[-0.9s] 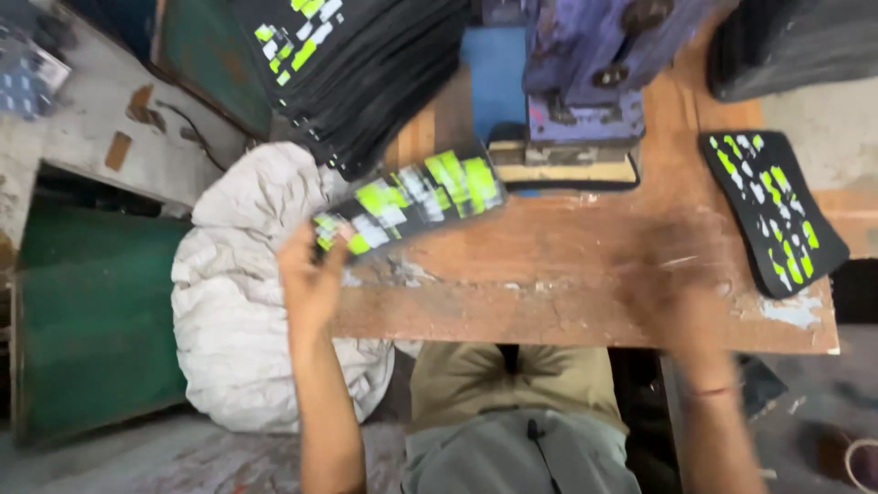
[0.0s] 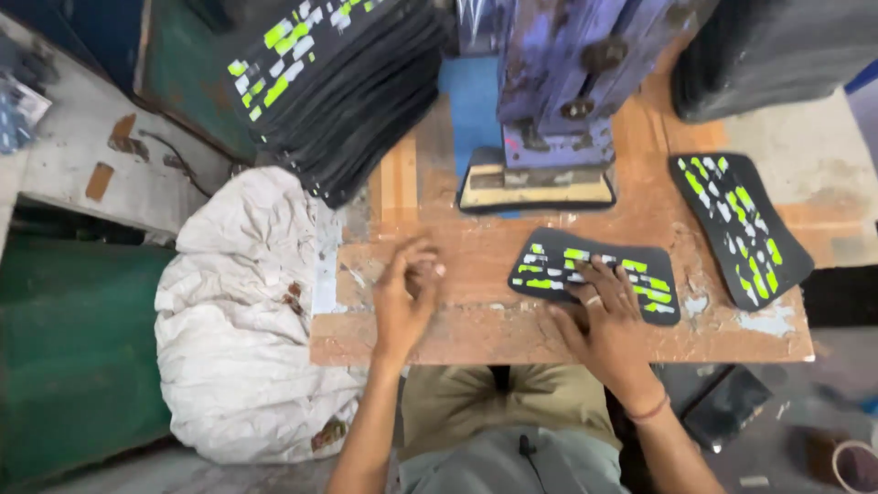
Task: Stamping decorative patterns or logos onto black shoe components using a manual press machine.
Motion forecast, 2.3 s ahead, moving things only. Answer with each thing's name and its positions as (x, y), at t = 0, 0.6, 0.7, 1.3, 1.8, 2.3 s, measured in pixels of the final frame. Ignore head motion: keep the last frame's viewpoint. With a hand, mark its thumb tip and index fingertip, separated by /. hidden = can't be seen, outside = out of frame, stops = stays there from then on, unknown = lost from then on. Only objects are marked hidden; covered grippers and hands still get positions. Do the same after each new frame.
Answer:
black shoe panel with green and white pattern: (595, 276) (598, 270) (598, 272) (527, 183) stops
black shoe panel with green and white pattern: (536, 189) (544, 172) (541, 181) (424, 283) (424, 290) (361, 156)
left hand: (440, 272)/(429, 242) (478, 198)/(465, 165) (477, 208)/(474, 180) (378, 296)/(379, 295) (378, 304)/(380, 298) (308, 199)/(294, 190)
right hand: (556, 307)/(571, 286) (556, 302)/(570, 280) (540, 318)/(561, 277) (467, 253)/(483, 199) (510, 314)/(518, 262) (520, 318)/(528, 274)

